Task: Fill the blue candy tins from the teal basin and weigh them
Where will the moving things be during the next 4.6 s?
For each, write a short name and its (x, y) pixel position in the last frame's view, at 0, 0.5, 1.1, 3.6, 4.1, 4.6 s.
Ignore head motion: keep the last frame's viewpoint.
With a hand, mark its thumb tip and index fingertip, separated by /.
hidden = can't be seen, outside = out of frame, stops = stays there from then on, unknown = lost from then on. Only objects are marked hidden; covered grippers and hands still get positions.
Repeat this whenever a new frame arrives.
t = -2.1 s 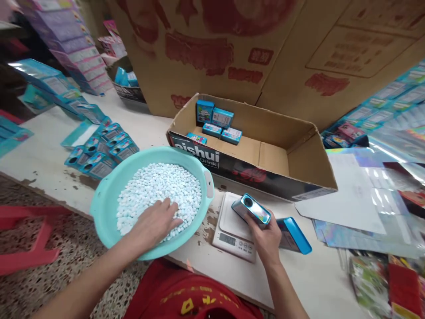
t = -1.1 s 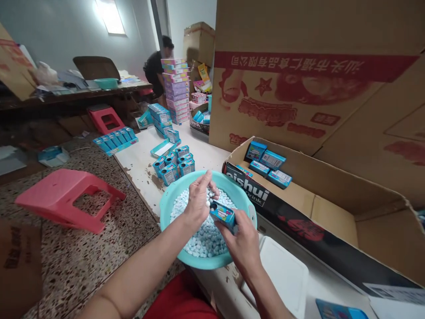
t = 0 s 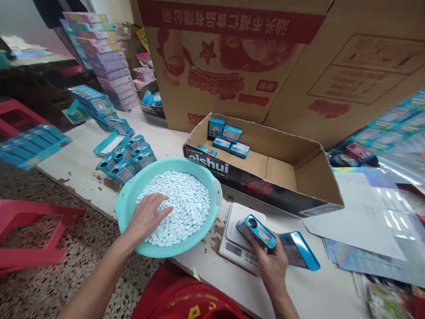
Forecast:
blue candy tin: (299, 251) (299, 251) (298, 250) (194, 195) (190, 199) (177, 204)
handful of white candies: hidden hidden hidden hidden (155, 199) (161, 189)
right hand: (252, 233)/(260, 227) (288, 247)/(318, 243) (288, 247)/(321, 247) (193, 189)/(198, 180) (184, 194)/(193, 187) (170, 205)/(178, 195)

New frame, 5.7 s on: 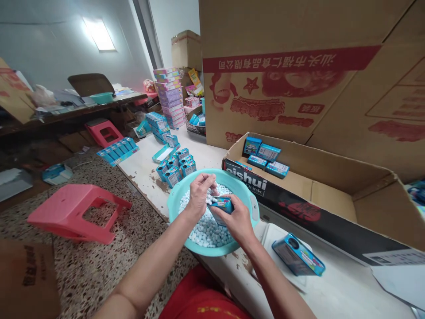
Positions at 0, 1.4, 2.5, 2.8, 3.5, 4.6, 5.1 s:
blue candy tin: (221, 207) (233, 202) (220, 206) (221, 206) (225, 208) (395, 317) (387, 306)
left hand: (216, 175)/(213, 181) (226, 227)/(219, 218) (211, 171)/(209, 181) (216, 170)/(213, 184) (209, 163)/(207, 178) (217, 194)/(211, 201) (217, 198)/(212, 206)
right hand: (213, 207)/(218, 200) (228, 199)/(234, 192) (210, 207)/(217, 199) (211, 206)/(218, 199) (218, 208)/(224, 199) outside outside

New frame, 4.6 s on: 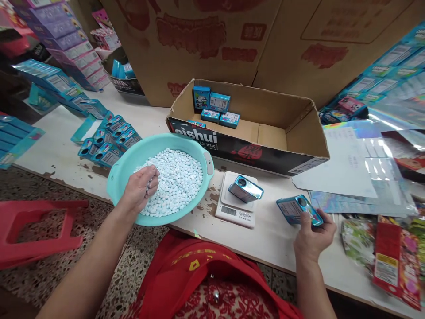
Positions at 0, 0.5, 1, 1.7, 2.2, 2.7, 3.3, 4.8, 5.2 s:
blue candy tin: (245, 189) (245, 189) (245, 189) (217, 189) (71, 176) (89, 165) (94, 166) stops
blue candy tin: (299, 211) (295, 207) (295, 207) (295, 207) (270, 196) (256, 190) (246, 188) stops
left hand: (160, 166)/(158, 175) (163, 169)/(162, 179) (173, 181)/(171, 182) (207, 196)/(208, 173) (73, 167)/(50, 177) (119, 159)/(122, 153) (175, 190)/(171, 193) (141, 171)/(145, 177) (152, 180)/(154, 171)
right hand: (303, 211)/(318, 211) (319, 218)/(336, 216) (268, 209)/(280, 201) (224, 200)/(233, 179) unknown

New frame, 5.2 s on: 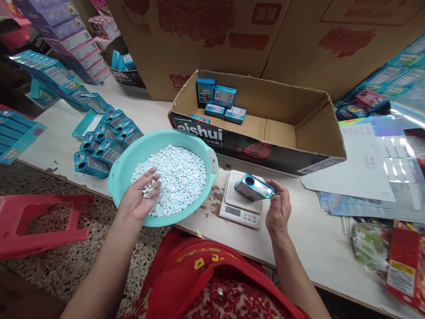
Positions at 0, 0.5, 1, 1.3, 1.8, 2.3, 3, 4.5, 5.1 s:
blue candy tin: (254, 188) (254, 188) (254, 188) (254, 188) (254, 188) (254, 188) (254, 189) (227, 181) (183, 181)
handful of white candies: (144, 186) (147, 188) (147, 189) (149, 188) (151, 189) (151, 189) (152, 189) (150, 176) hidden
left hand: (153, 179)/(155, 169) (147, 171)/(150, 176) (149, 173)/(153, 176) (149, 173)/(153, 175) (151, 174)/(154, 175) (152, 174)/(155, 175) (151, 173)/(156, 175) (146, 153)/(152, 163) (146, 130)/(158, 148)
right hand: (275, 195)/(271, 182) (274, 197)/(269, 182) (262, 196)/(267, 182) (260, 195)/(267, 183) (259, 196)/(267, 182) (259, 196)/(267, 182) (257, 197)/(265, 182) (219, 186)/(226, 174) (173, 186)/(177, 176)

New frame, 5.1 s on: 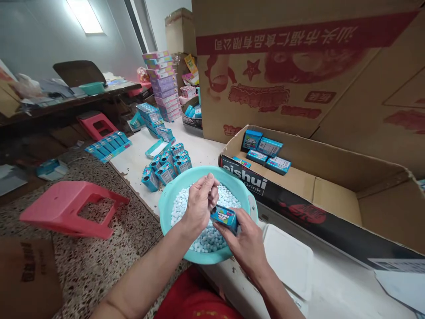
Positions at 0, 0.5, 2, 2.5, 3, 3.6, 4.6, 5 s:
blue candy tin: (224, 218) (300, 254) hidden (295, 254) (295, 254) (295, 254) (243, 228) (225, 216)
blue candy tin: (269, 147) (269, 147) (292, 162) outside (362, 313) (361, 311) (353, 308) (353, 308)
handful of white candies: hidden hidden hidden hidden hidden hidden (195, 203) (203, 196)
left hand: (217, 171)/(217, 185) (205, 223)/(205, 207) unknown
right hand: (217, 221)/(222, 212) (296, 255)/(308, 250) (296, 160)/(299, 163) outside (343, 302)/outside (339, 301)/(364, 318) (243, 241)/(248, 225) (221, 225)/(224, 214)

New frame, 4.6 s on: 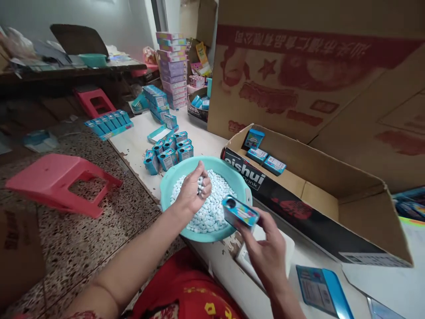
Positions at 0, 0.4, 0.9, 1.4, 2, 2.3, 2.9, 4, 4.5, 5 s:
blue candy tin: (240, 214) (224, 203) (224, 203) (279, 239) (285, 244) (285, 244) (285, 244) (285, 244) (287, 245) (249, 201)
blue candy tin: (323, 291) (323, 291) (323, 291) (323, 291) (323, 291) (329, 286) (341, 308) outside outside hidden
handful of white candies: (201, 186) (210, 180) hidden hidden hidden hidden (199, 198) (196, 199) hidden hidden
left hand: (206, 158)/(206, 174) (212, 156)/(213, 171) (219, 158)/(215, 172) (198, 200)/(194, 188) (209, 218)/(205, 205) (208, 217)/(209, 210) (207, 183)/(208, 188) (202, 185)/(203, 187) (215, 203)/(213, 199) (214, 178)/(227, 181)
right hand: (241, 223)/(247, 211) (222, 208)/(225, 199) (223, 205)/(227, 196) (284, 244)/(293, 238) (338, 291)/(376, 301) (335, 296)/(363, 301) (355, 314)/outside outside/(314, 292) (288, 257)/(301, 248) (254, 209)/(255, 199)

